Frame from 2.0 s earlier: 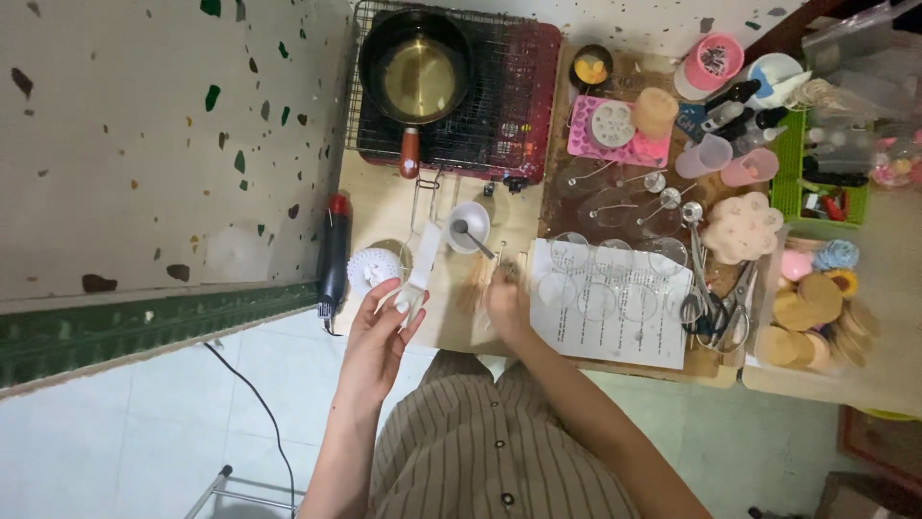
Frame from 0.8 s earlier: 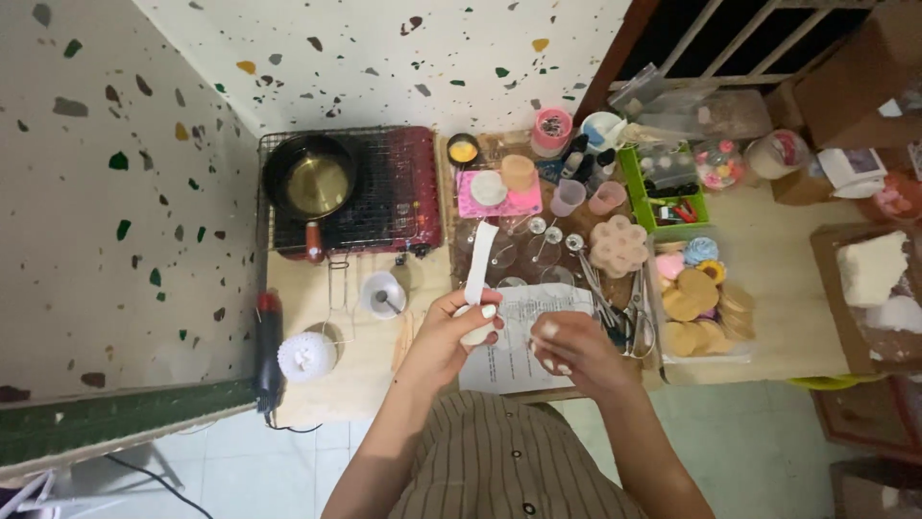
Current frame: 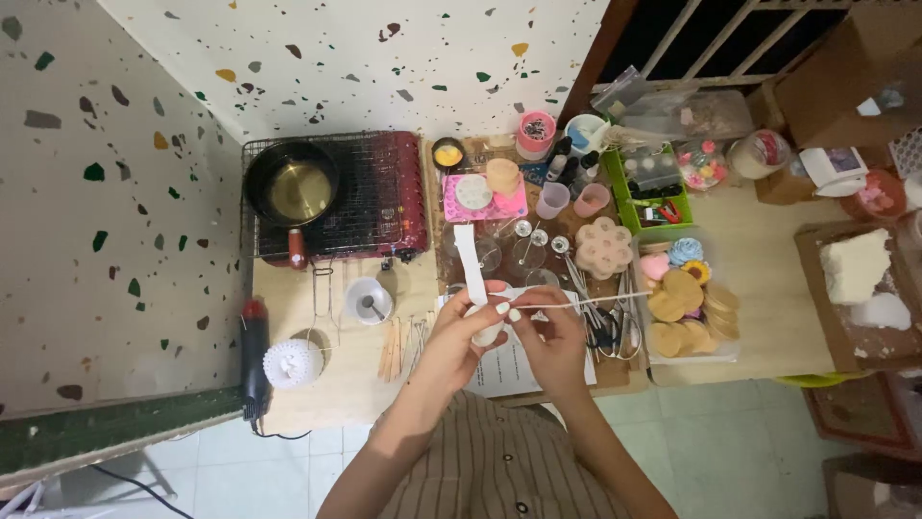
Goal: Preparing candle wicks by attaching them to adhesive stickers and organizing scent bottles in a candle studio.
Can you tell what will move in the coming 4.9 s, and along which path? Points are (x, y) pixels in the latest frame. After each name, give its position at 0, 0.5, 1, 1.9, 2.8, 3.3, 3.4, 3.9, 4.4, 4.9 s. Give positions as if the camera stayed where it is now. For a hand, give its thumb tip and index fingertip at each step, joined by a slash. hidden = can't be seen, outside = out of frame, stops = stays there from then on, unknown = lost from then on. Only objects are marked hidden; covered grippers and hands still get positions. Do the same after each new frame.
white roll of adhesive wick stickers: (486, 326) (497, 311) (494, 318) (496, 323) (473, 325) (467, 319) (441, 311) (472, 362) (432, 360) (365, 388)
white candle wick with metal tab: (579, 301) (596, 291) (599, 282) (598, 312) (576, 292) (522, 302) (541, 297) (569, 309) (567, 271) (502, 287)
left hand: (496, 308)/(498, 289) (494, 324)/(494, 276) (510, 341)/(505, 280) (511, 345)/(499, 277) (494, 341)/(463, 286) (487, 332)/(462, 281) (460, 320)/(439, 280) (492, 326)/(500, 327) (440, 323)/(448, 315) (353, 348)/(368, 353)
right hand: (513, 313)/(514, 301) (547, 326)/(546, 316) (551, 316)/(547, 304) (534, 309)/(542, 295) (509, 309)/(511, 302) (532, 304)/(510, 297) (546, 297)/(532, 294) (506, 330)/(505, 319) (540, 278)/(540, 271) (507, 296)/(502, 290)

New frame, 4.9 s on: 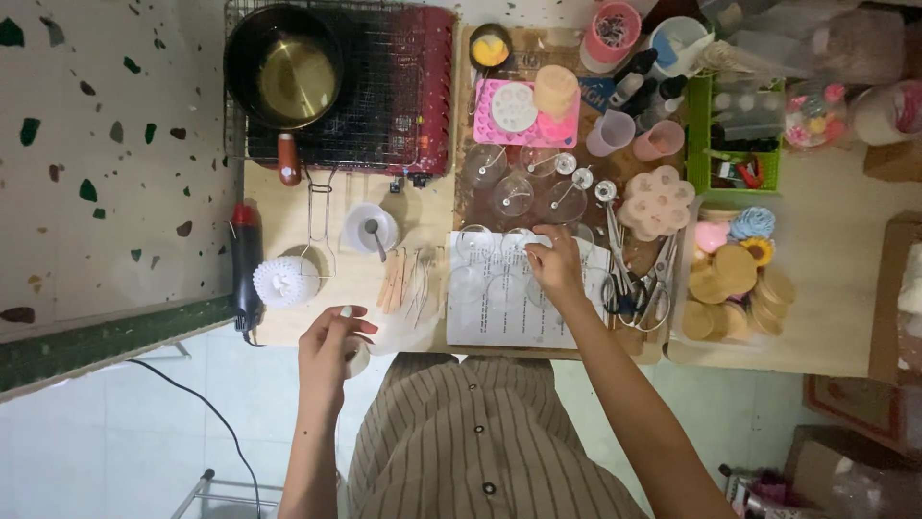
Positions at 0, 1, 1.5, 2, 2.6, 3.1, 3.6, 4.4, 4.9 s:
white roll of adhesive wick stickers: (356, 356) (336, 344) (291, 327) (282, 337) (313, 317) (439, 329) (460, 316) (459, 328) (469, 329)
white candle wick with metal tab: hidden hidden hidden (420, 270) (404, 303) (537, 406) (419, 380) (470, 436) (492, 393)
left hand: (345, 312)/(363, 314) (309, 315)/(334, 306) (276, 336)/(270, 311) (272, 343)/(269, 323) (305, 329)/(292, 294) (421, 325)/(439, 285) (464, 332)/(468, 289) (459, 312)/(474, 304) (469, 308)/(479, 293)
right hand: (531, 256)/(527, 250) (530, 252)/(528, 247) (420, 312)/(415, 303) (415, 281)/(425, 283) (406, 282)/(410, 285) (503, 365)/(503, 385) (479, 384)/(478, 360) (473, 384)/(455, 367) (474, 370)/(468, 354)

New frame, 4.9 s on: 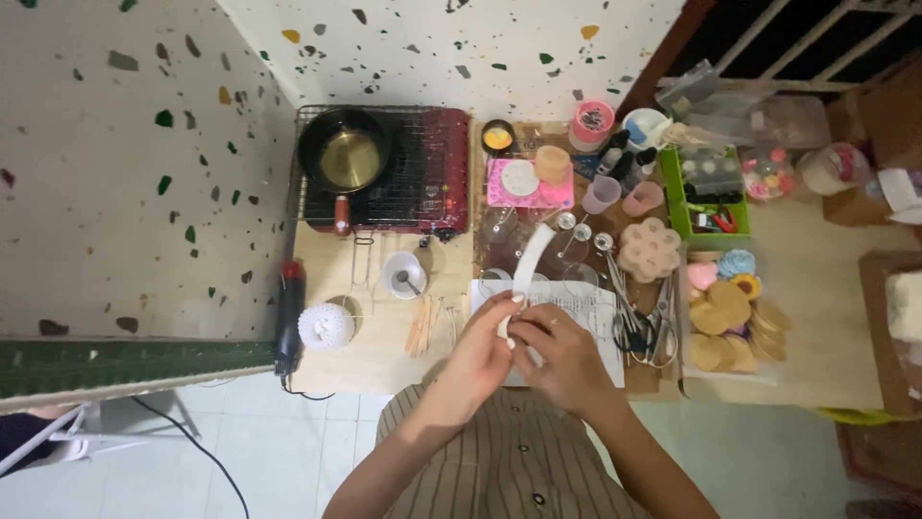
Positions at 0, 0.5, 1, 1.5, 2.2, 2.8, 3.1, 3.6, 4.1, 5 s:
white roll of adhesive wick stickers: (509, 323) (499, 293) (498, 293) (526, 323) (520, 322) (524, 330) (518, 325) (498, 310) (516, 354) (506, 342)
white candle wick with metal tab: (535, 366) (546, 343) (543, 345) (644, 315) (630, 341) (587, 346) (610, 335) (574, 306) (611, 355) (627, 317)
left hand: (508, 302)/(515, 293) (486, 281)/(491, 266) (487, 286)/(487, 270) (527, 337)/(513, 267) (536, 340)/(514, 270) (547, 343)/(520, 280) (537, 340)/(515, 266) (508, 325)/(497, 260) (532, 322)/(541, 318) (511, 313)/(520, 321)
right hand: (518, 347)/(513, 328) (508, 351)/(506, 341) (507, 356)/(504, 344) (571, 317)/(573, 302) (560, 316)/(567, 301) (552, 314)/(565, 304) (553, 304)/(561, 293) (589, 311)/(564, 298) (553, 333)/(554, 322) (636, 321)/(637, 313)

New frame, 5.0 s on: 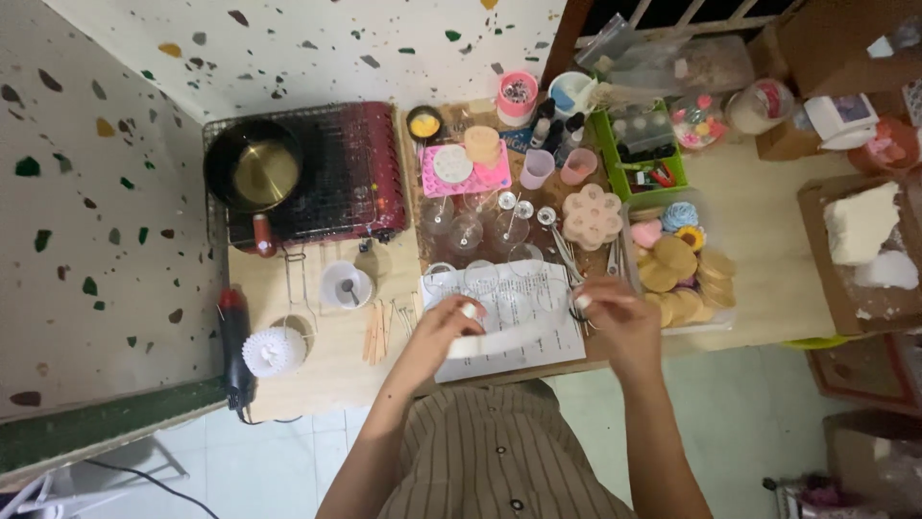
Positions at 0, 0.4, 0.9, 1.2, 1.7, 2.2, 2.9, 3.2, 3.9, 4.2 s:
white roll of adhesive wick stickers: (461, 346) (352, 338) (351, 344) (350, 344) (346, 346) (342, 350) (312, 373) (305, 383) (345, 307) (351, 311)
white candle wick with metal tab: (575, 304) (548, 256) (540, 258) (536, 254) (532, 256) (529, 260) hidden hidden hidden hidden
left hand: (462, 316)/(473, 321) (322, 318)/(339, 310) (319, 327)/(335, 321) (318, 329)/(334, 322) (315, 330)/(332, 323) (310, 335)/(327, 328) (269, 363)/(295, 349) (267, 371)/(292, 360) (358, 308)/(353, 302) (363, 314)/(364, 309)
right hand: (585, 307)/(584, 299) (560, 260)/(559, 254) (538, 260)/(538, 256) (537, 257)/(537, 253) (535, 259)/(533, 254) (534, 256)/(533, 251) (413, 344)/(414, 341) (413, 337)/(416, 338) (400, 311)/(406, 310) (401, 309)/(408, 309)

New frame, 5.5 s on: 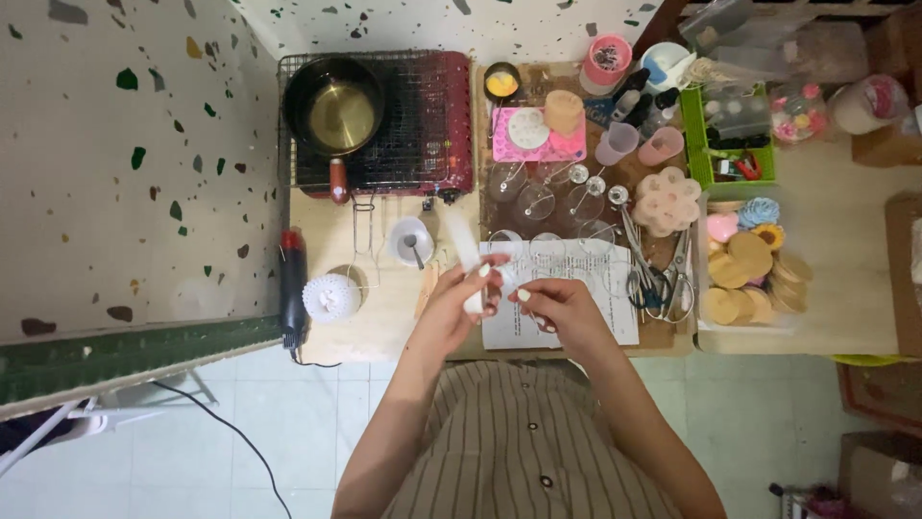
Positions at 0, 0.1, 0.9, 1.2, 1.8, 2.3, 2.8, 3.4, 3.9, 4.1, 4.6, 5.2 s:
white roll of adhesive wick stickers: (474, 296) (485, 294) (494, 288) (531, 313) (553, 302) (553, 320) (557, 327) (564, 325) (552, 311) (549, 310) (543, 306) (538, 310)
white candle wick with metal tab: (530, 311) (536, 314) (634, 307) (628, 340) (684, 282) (692, 288) (686, 317) (677, 342) (660, 309) (657, 296) (574, 283) (601, 275)
left hand: (485, 273)/(502, 262) (506, 278)/(516, 269) (512, 267)/(517, 269) (555, 292)/(561, 296) (562, 321)/(558, 284) (542, 343)/(559, 267) (543, 350)/(554, 273) (566, 353)/(557, 278) (559, 336)/(535, 262) (555, 334)/(532, 257) (540, 328)/(527, 253) (545, 328)/(527, 268)
right hand: (526, 297)/(517, 296) (528, 306)/(521, 305) (627, 303)/(638, 301) (565, 315)/(574, 285) (606, 307)/(602, 303) (607, 302)/(604, 293) (592, 312)/(599, 298) (583, 303)/(595, 292) (575, 291)/(585, 284) (575, 289)/(583, 283) (579, 289)/(561, 269) (569, 286)/(570, 278)

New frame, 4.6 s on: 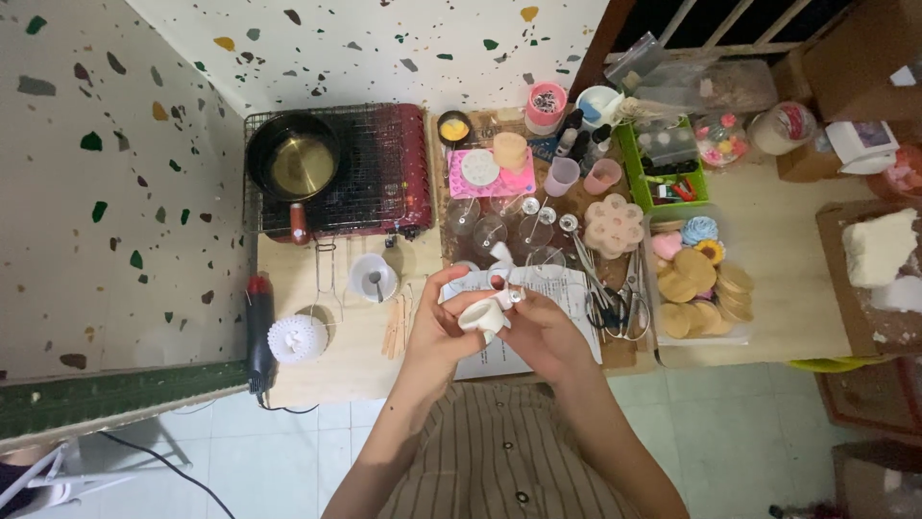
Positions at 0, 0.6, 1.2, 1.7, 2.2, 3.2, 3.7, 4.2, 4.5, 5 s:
white roll of adhesive wick stickers: (484, 317) (482, 322) (456, 361) (433, 360) (346, 403) (346, 404) (371, 387) (389, 380) (403, 375) (430, 365)
white candle wick with metal tab: (513, 294) (537, 285) (532, 306) (502, 310) (470, 301) (465, 303) (464, 302) (461, 300) (461, 300) hidden
white candle wick with metal tab: hidden hidden hidden hidden hidden hidden hidden (429, 294) (423, 286) (459, 300)
left hand: (482, 337)/(466, 270) (489, 338)/(469, 284) (472, 320)/(483, 324) (448, 331)/(456, 339) (336, 367)/(356, 374) (335, 368)/(354, 376) (364, 361)/(368, 363) (430, 306)/(426, 303) (423, 300)/(421, 303) (450, 331)/(453, 333)
right hand: (521, 301)/(504, 284) (513, 299)/(513, 291) (491, 324)/(490, 311) (487, 325)/(486, 315) (475, 310)/(473, 307) (473, 311)/(471, 310) (473, 307)/(471, 304) (502, 321)/(500, 304) (498, 312)/(495, 295) (470, 314)/(457, 302)

